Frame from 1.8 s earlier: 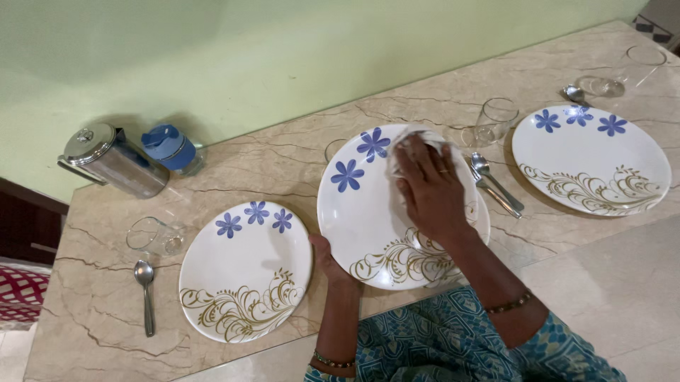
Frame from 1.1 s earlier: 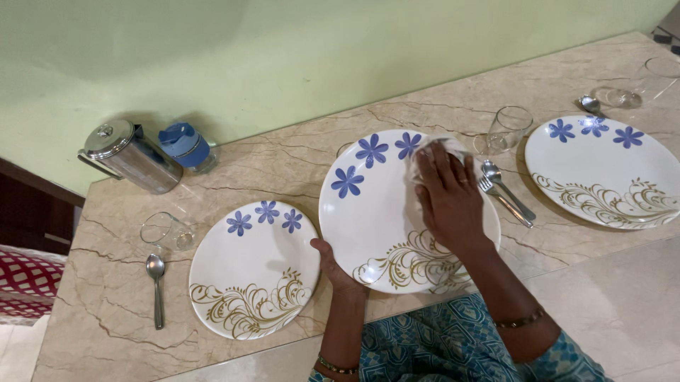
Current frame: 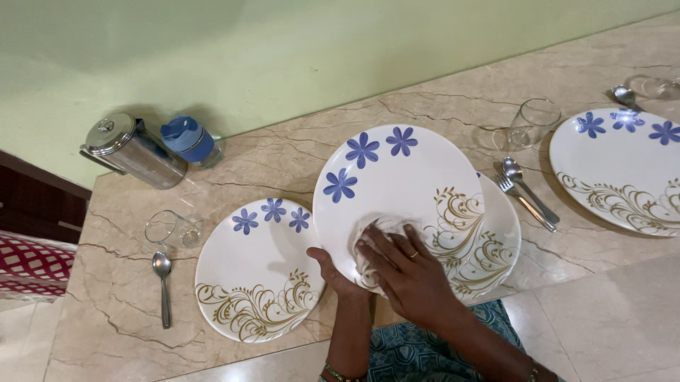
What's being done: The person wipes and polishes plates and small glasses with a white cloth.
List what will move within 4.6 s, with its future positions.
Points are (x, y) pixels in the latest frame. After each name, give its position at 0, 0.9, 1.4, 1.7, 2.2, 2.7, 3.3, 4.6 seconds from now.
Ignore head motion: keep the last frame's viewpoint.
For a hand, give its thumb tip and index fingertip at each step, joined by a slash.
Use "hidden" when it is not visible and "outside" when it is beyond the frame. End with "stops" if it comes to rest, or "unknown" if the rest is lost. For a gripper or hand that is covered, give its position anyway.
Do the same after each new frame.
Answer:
white plate with blue flowers: (398, 209) (400, 209) (412, 213) (415, 216) (401, 208) (416, 216) (478, 271) (433, 216)
white cloth: (380, 244) (402, 241) (357, 188) (356, 196) (402, 229) (510, 189) (441, 165) (512, 278)
left hand: (306, 250)/(340, 217) (313, 251)/(344, 220) (316, 249)/(352, 213) (317, 248)/(347, 214) (315, 251)/(346, 218) (322, 249)/(352, 223) (368, 246)/(377, 236) (337, 253)/(362, 229)
right hand: (376, 277)/(364, 245) (396, 277)/(381, 246) (347, 225)/(341, 188) (350, 234)/(334, 204) (390, 264)/(390, 228) (498, 203)/(520, 167) (559, 231)/(538, 215) (493, 268)/(505, 247)

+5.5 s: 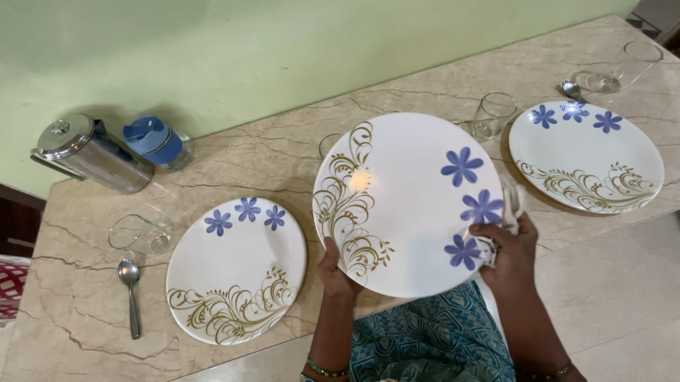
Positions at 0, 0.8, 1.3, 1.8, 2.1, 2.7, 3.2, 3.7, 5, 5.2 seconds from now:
white plate with blue flowers: (408, 205) (399, 215) (404, 215) (403, 216) (385, 200) (379, 195) (419, 220) (412, 210) (395, 182) (434, 174)
white cloth: (501, 221) (359, 233) (395, 151) (393, 147) (407, 210) (455, 209) (499, 196) (455, 170) (434, 274) (481, 264)
left hand: (327, 239)/(354, 220) (304, 246)/(343, 212) (305, 246)/(337, 212) (307, 241)/(340, 213) (300, 248)/(330, 213) (293, 249)/(329, 215) (329, 235)/(355, 219) (329, 230)/(355, 215) (303, 242)/(331, 215) (318, 238)/(355, 207)
right hand: (474, 226)/(479, 206) (348, 268)/(336, 230) (382, 184)/(387, 144) (378, 188)/(372, 151) (387, 235)/(399, 196) (446, 216)/(458, 193) (495, 191)/(497, 182) (433, 188)/(422, 160) (424, 250)/(424, 239) (475, 235)/(475, 220)

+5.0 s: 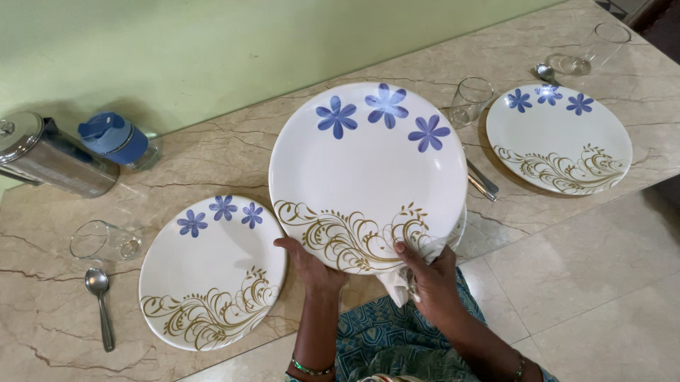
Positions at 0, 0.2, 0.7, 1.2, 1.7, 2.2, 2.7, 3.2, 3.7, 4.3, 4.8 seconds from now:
white plate with blue flowers: (368, 178) (405, 169) (651, 134) (677, 108) (649, 102) (651, 94) (653, 94) (587, 99) stops
white plate with blue flowers: (214, 273) (214, 273) (214, 273) (214, 273) (214, 273) (214, 273) (214, 273) (214, 273) (214, 273) (239, 251) (285, 249)
white cloth: (411, 270) (458, 256) outside outside outside outside outside (568, 208) (516, 253) (449, 247) (385, 261)
left hand: (277, 245)/(306, 215) (291, 241)/(330, 205) (281, 234)/(317, 210) (259, 251)/(302, 222) (281, 241)/(299, 219) (292, 240)/(294, 219) unknown
right hand: (400, 247)/(401, 235) (450, 228)/(449, 212) outside outside outside outside (630, 119)/(610, 106) (563, 198)/(569, 179) (514, 243)/(515, 221) (442, 243)/(444, 220) (403, 234)/(387, 215)

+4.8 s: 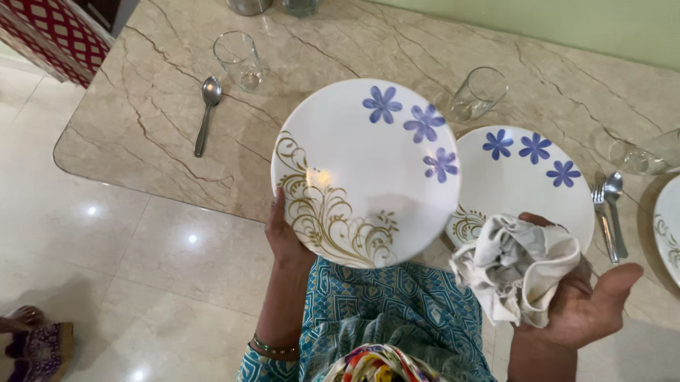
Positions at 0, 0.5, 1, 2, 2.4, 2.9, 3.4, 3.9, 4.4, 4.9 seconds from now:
white plate with blue flowers: (365, 173) (397, 172) (409, 176) (407, 177) (410, 197) (409, 191) (410, 186) (407, 189) (403, 197) (411, 189)
white cloth: (516, 267) (412, 193) (358, 179) (450, 175) (374, 165) (480, 165) (458, 161) (384, 212) (387, 151) (476, 170)
left hand: (278, 192)/(298, 176) (318, 190)/(331, 171) (316, 176)/(345, 160) (309, 181)/(348, 168) (311, 177)/(356, 161) (308, 182)/(349, 174) (311, 184)/(351, 171) (306, 186)/(351, 173) (308, 186)/(350, 172) (313, 186)/(350, 177)
right hand: (567, 260)/(557, 228) (394, 223)/(391, 185) (351, 215)/(342, 175) (414, 213)/(422, 172) (351, 205)/(355, 156) (432, 191)/(455, 147) (415, 189)/(433, 144) (365, 251)/(360, 207) (360, 189)/(369, 140) (433, 196)/(454, 151)

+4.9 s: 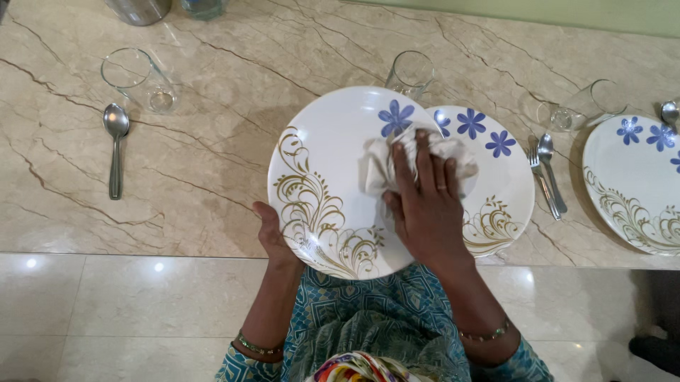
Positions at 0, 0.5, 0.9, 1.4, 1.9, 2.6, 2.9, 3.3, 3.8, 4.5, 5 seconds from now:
white plate with blue flowers: (361, 183) (366, 198) (348, 175) (366, 189) (409, 200) (535, 134) (492, 84) (498, 119) (448, 101) (442, 109) (456, 102)
white cloth: (416, 161) (324, 167) (355, 206) (465, 181) (508, 172) (563, 98) (581, 119) (514, 77) (431, 171) (470, 194) (546, 166)
left hand: (256, 205)/(295, 187) (251, 204)/(289, 183) (245, 206)/(282, 178) (250, 212)/(281, 190) (338, 226)/(377, 211) (405, 159)/(419, 165) (348, 114)/(378, 138) (364, 130)/(389, 151) (317, 136)/(350, 130) (309, 155)/(341, 140) (300, 134)/(330, 112)
right hand: (381, 193)/(392, 146) (307, 214)/(301, 164) (333, 241)/(336, 194) (451, 198)/(468, 165) (514, 197)/(506, 173) (487, 133)/(550, 64) (532, 157)/(587, 93) (462, 112)/(474, 54) (401, 192)/(420, 149) (443, 208)/(475, 169) (567, 163)/(566, 127)

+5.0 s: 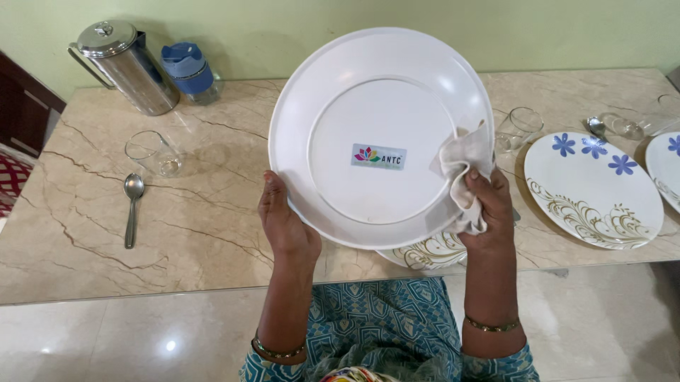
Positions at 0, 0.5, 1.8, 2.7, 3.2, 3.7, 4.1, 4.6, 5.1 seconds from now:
white plate with blue flowers: (380, 138) (446, 138) (370, 197) (361, 219) (235, 218) (234, 218) (235, 218) (252, 220) (252, 220)
white cloth: (467, 175) (526, 182) (392, 199) (436, 188) (536, 237) (555, 275) (546, 277) (543, 287) (525, 276)
small clear drinking glass: (153, 154) (153, 154) (153, 154) (153, 154) (153, 154) (153, 154) (153, 154) (153, 154) (202, 159)
left hand: (267, 176)/(292, 159) (408, 209)/(467, 193) (266, 221)/(304, 202) (254, 219)/(296, 208) (138, 225)/(173, 223) (137, 218)/(164, 221) (172, 219)/(165, 220) (168, 185)/(144, 164) (189, 166)/(198, 177)
right hand: (478, 170)/(474, 144) (535, 178)/(532, 155) (366, 234)/(358, 202) (432, 208)/(432, 180) (558, 232)/(557, 213) (568, 275)/(552, 252) (557, 290)/(538, 268) (550, 290)/(528, 269) (546, 270)/(529, 252)

